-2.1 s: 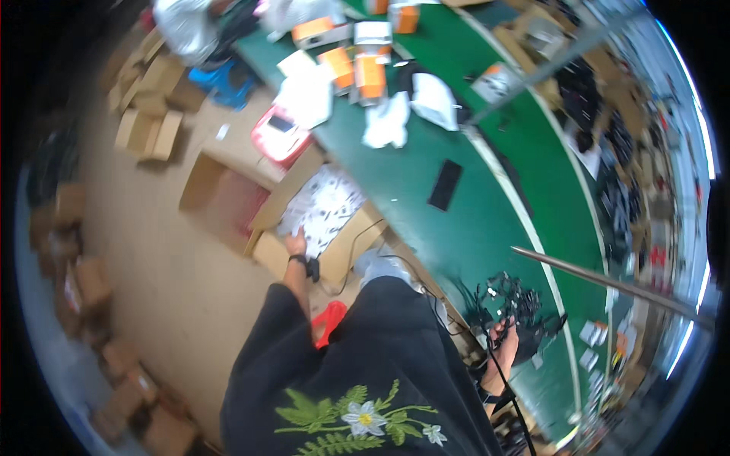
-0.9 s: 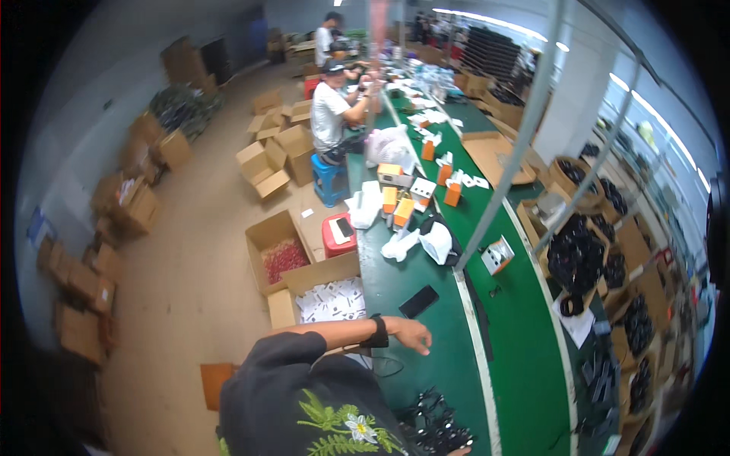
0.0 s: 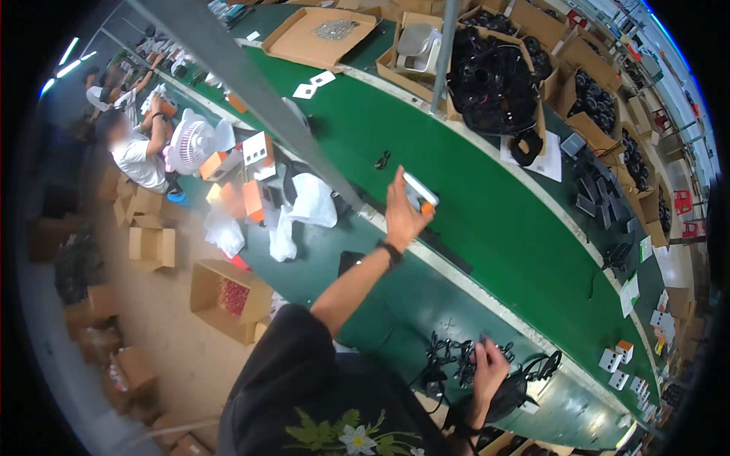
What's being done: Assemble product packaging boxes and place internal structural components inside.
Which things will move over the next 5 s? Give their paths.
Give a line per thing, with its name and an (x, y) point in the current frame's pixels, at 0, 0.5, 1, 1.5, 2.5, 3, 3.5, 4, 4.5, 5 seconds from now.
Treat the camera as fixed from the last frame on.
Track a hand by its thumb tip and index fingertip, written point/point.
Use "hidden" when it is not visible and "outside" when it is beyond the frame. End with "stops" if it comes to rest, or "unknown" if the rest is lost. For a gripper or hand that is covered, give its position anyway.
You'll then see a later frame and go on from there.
white and orange product box: (419, 194) (419, 294) (423, 299) (425, 294) (427, 295) (429, 291) (431, 291) (549, 290) stops
white and orange product box: (303, 120) (303, 120) (303, 120) (303, 120) (303, 120) (303, 120) (303, 120) (303, 120) (303, 120) (350, 138)
coiled black cable: (484, 341) (406, 303) hidden hidden hidden hidden hidden hidden hidden hidden
coiled black cable: (435, 199) (435, 199) (435, 199) (435, 199) (435, 199) (435, 199) (435, 199) (435, 199) (459, 242) hidden
coiled black cable: (382, 160) (382, 160) (382, 160) (382, 160) (382, 160) (382, 160) (382, 160) (439, 204) (444, 238) hidden
left hand: (433, 210)/(402, 167) (423, 301)/(400, 272) (410, 297)/(409, 288) (410, 298)/(413, 287) (415, 302)/(424, 295) (415, 299)/(428, 293) (412, 307)/(427, 297) (436, 208)/(441, 201) (453, 242)/(454, 232) (361, 152)/(330, 140)
right hand: (480, 346)/(483, 341) (416, 312)/(417, 302) (431, 307)/(431, 298) (429, 300)/(431, 292) (429, 312)/(434, 303) (432, 311)/(435, 302) (429, 308)/(439, 297) (498, 253)/(514, 247) (458, 237)/(450, 238) (484, 329)/(486, 332)

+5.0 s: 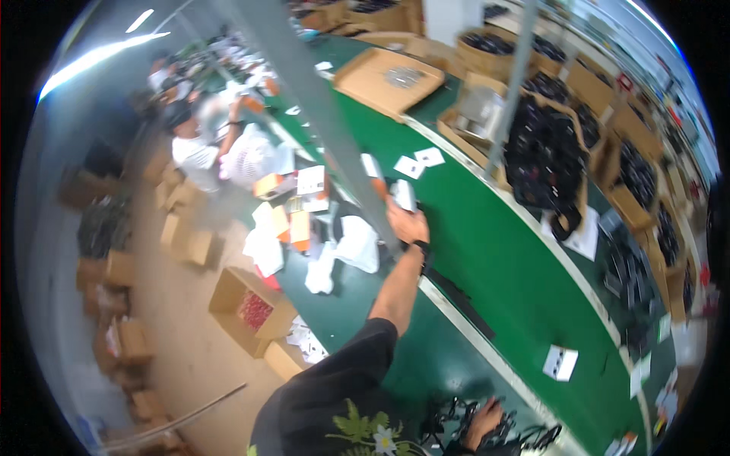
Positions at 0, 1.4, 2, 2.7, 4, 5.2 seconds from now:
white and orange product box: (403, 196) (444, 354) (444, 354) (442, 352) (571, 367) (571, 367)
white instruction card: (429, 156) (429, 156) (429, 156) (429, 156) (493, 245) (502, 279)
white instruction card: (409, 166) (409, 166) (409, 166) (409, 166) (479, 254) (492, 286)
left hand: (412, 213)/(386, 197) (437, 350)/(434, 323) (436, 349)/(445, 337) (423, 361)/(442, 355) (471, 278)/(473, 259) (480, 277)/(477, 260)
right hand: (494, 396)/(494, 399) (444, 358)/(449, 350) (437, 372)/(442, 364) (437, 372)/(443, 364) (478, 371)/(492, 362) outside/(452, 455)

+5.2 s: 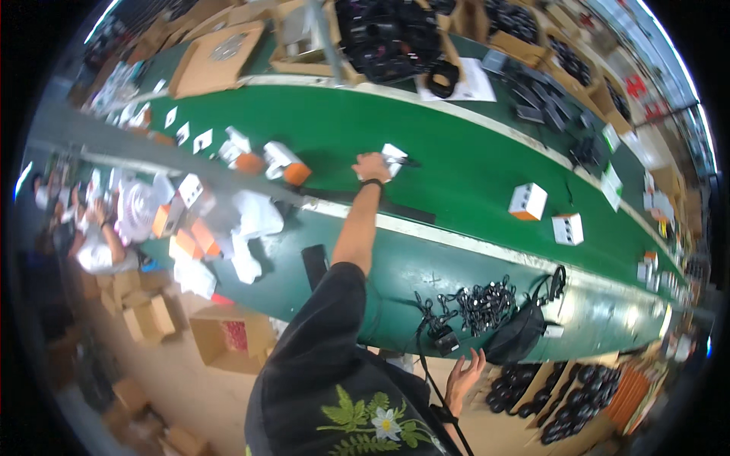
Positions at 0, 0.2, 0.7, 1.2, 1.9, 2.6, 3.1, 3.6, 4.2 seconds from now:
white and orange product box: (286, 164) (286, 164) (286, 164) (286, 164) (286, 164) (340, 189) (358, 247) (353, 259) (360, 263)
coiled black cable: (411, 163) (411, 163) (411, 163) (411, 163) (411, 163) (349, 219) (354, 248) hidden hidden
white instruction card: (395, 154) (392, 151) (282, 254) hidden hidden hidden hidden hidden hidden
white instruction card: (389, 166) (387, 165) (309, 276) hidden hidden hidden hidden hidden hidden
left hand: (380, 166)/(368, 153) (390, 169)/(384, 159) (300, 263)/(303, 259) (272, 343)/(287, 345) (314, 197)/(295, 178) (363, 208)/(343, 195) (371, 270)/(360, 253) (349, 260)/(337, 244) (364, 275)/(371, 250)
right hand: (463, 354)/(472, 345) (471, 349)/(478, 339) (471, 306)/(473, 297) (482, 297)/(481, 288) (448, 174)/(433, 152) (369, 226)/(367, 216) (371, 255)/(367, 242) (367, 265)/(364, 252) (379, 275)/(387, 269)

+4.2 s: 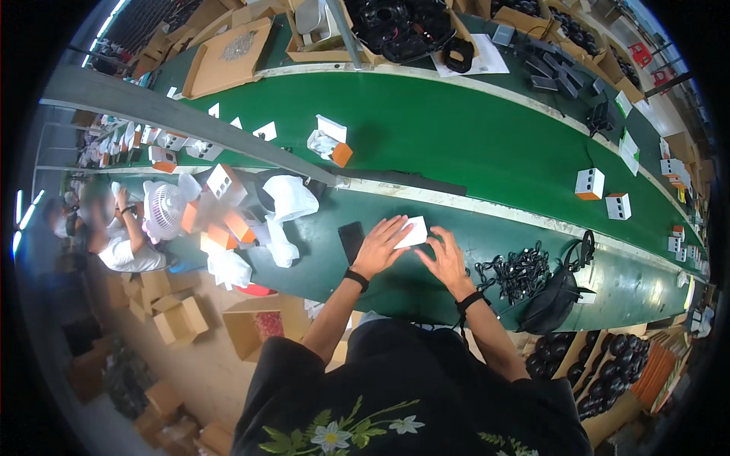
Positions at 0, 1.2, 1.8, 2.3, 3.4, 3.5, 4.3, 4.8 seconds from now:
white and orange product box: (409, 233) (434, 205) (538, 151) stops
white and orange product box: (330, 142) (330, 142) (330, 142) (374, 145) (407, 201) (407, 200) (416, 211) (413, 205)
coiled black cable: hidden hidden hidden (502, 268) (418, 206) (417, 205) hidden hidden
left hand: (409, 249)/(415, 224) (424, 225)/(439, 206) (423, 167)/(414, 147) (391, 169)/(358, 141) (407, 223)/(399, 213) (406, 224)/(402, 215) (409, 230)/(416, 211) (403, 216)/(414, 201)
right hand: (424, 249)/(431, 242) (491, 251)/(526, 202) (561, 259)/(533, 227) (500, 278)/(507, 274) (420, 209)/(421, 198) (421, 206)/(422, 195) (424, 232)/(425, 221) (422, 226)/(426, 209)

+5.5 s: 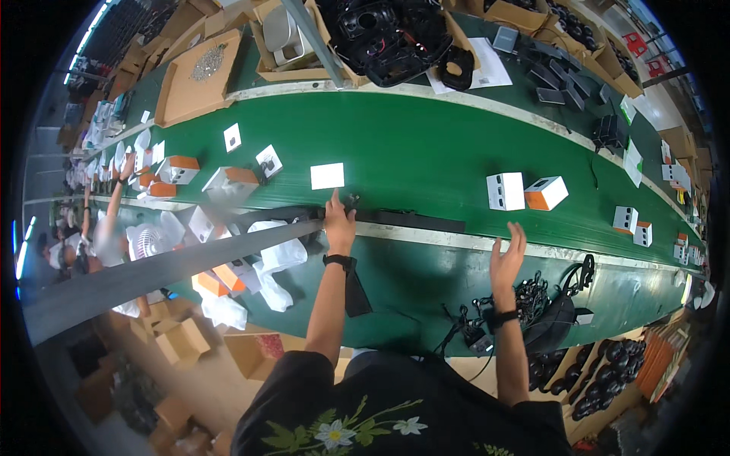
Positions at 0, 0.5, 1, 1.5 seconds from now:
coiled black cable: (352, 202) (447, 254) hidden hidden
coiled black cable: (341, 203) (442, 259) hidden hidden
white instruction card: (327, 176) (327, 176) (348, 180) (299, 155)
left hand: (353, 210)/(339, 191) (448, 244)/(445, 230) (353, 187)/(354, 159) (317, 156)/(285, 157)
right hand: (502, 239)/(512, 223) (454, 253)/(463, 236) (515, 294)/(510, 297) (504, 285)/(501, 288)

